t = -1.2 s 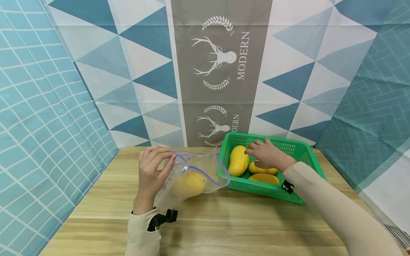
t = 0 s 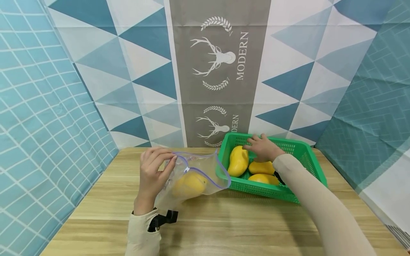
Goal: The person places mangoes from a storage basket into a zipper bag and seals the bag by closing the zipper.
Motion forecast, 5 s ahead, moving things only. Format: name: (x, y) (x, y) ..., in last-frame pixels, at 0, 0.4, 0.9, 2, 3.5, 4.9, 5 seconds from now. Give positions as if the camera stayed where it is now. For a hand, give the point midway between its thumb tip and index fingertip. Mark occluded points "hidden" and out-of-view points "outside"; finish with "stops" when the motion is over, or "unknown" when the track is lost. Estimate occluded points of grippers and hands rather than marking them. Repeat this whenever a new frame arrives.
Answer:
yellow mango: (238, 161) (238, 161) (237, 162) (238, 164) (240, 162) (243, 146) (243, 146)
right hand: (245, 156) (242, 160) (239, 163) (235, 167) (238, 168) (240, 152) (240, 151)

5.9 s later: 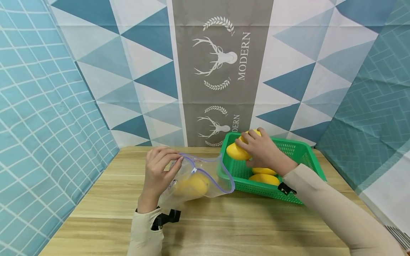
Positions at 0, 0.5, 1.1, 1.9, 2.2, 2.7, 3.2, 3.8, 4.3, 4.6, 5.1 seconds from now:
yellow mango: (242, 147) (241, 149) (243, 150) (242, 161) (240, 169) (240, 179) (238, 186) (229, 183) (220, 176) (217, 174) (212, 172)
right hand: (239, 153) (239, 154) (241, 158) (243, 174) (240, 182) (241, 192) (240, 196) (234, 190) (224, 183) (220, 179) (214, 173)

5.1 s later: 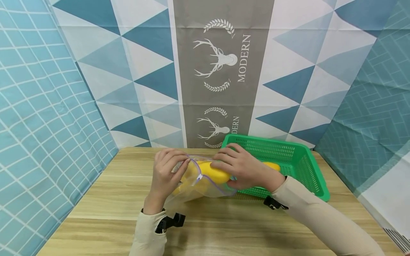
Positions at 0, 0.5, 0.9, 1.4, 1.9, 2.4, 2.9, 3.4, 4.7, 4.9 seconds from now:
yellow mango: (211, 173) (202, 179) (188, 193) (187, 193) stops
left hand: (185, 161) (183, 158) (179, 156) stops
right hand: (214, 174) (208, 174) (210, 167) (219, 162) (227, 160) (236, 159) (243, 158) (251, 160) (263, 165) (263, 165)

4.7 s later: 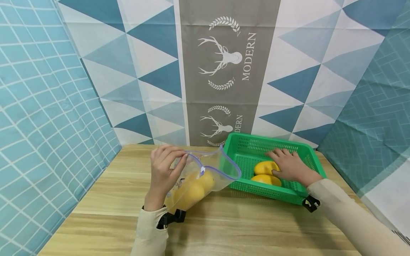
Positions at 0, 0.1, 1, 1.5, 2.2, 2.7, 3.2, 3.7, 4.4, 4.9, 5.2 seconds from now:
yellow mango: (266, 169) (266, 169) (266, 169) (266, 169) (266, 169) (270, 168) (270, 167) (270, 165) (270, 157) (271, 152) (271, 151)
right hand: (266, 164) (267, 164) (273, 161) (272, 160) (269, 166) (269, 170) (270, 170) (271, 166) (272, 158) (272, 155) (271, 154)

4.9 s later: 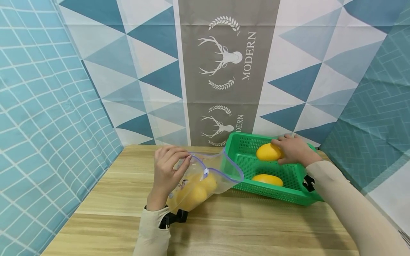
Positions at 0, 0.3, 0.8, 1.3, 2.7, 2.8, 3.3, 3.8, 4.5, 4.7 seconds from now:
yellow mango: (270, 152) (269, 151) (266, 150) (265, 151) (250, 157) (249, 158) (242, 161) (234, 166) (226, 170) (224, 171)
right hand: (273, 155) (272, 153) (271, 153) (269, 153) (254, 159) (253, 160) (245, 163) (236, 168) (226, 172) (223, 173)

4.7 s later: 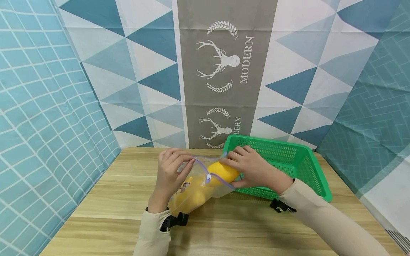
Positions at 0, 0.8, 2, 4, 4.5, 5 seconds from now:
yellow mango: (223, 172) (216, 176) (216, 185) stops
right hand: (221, 175) (208, 176) (215, 177) (246, 166) (253, 168) (259, 172)

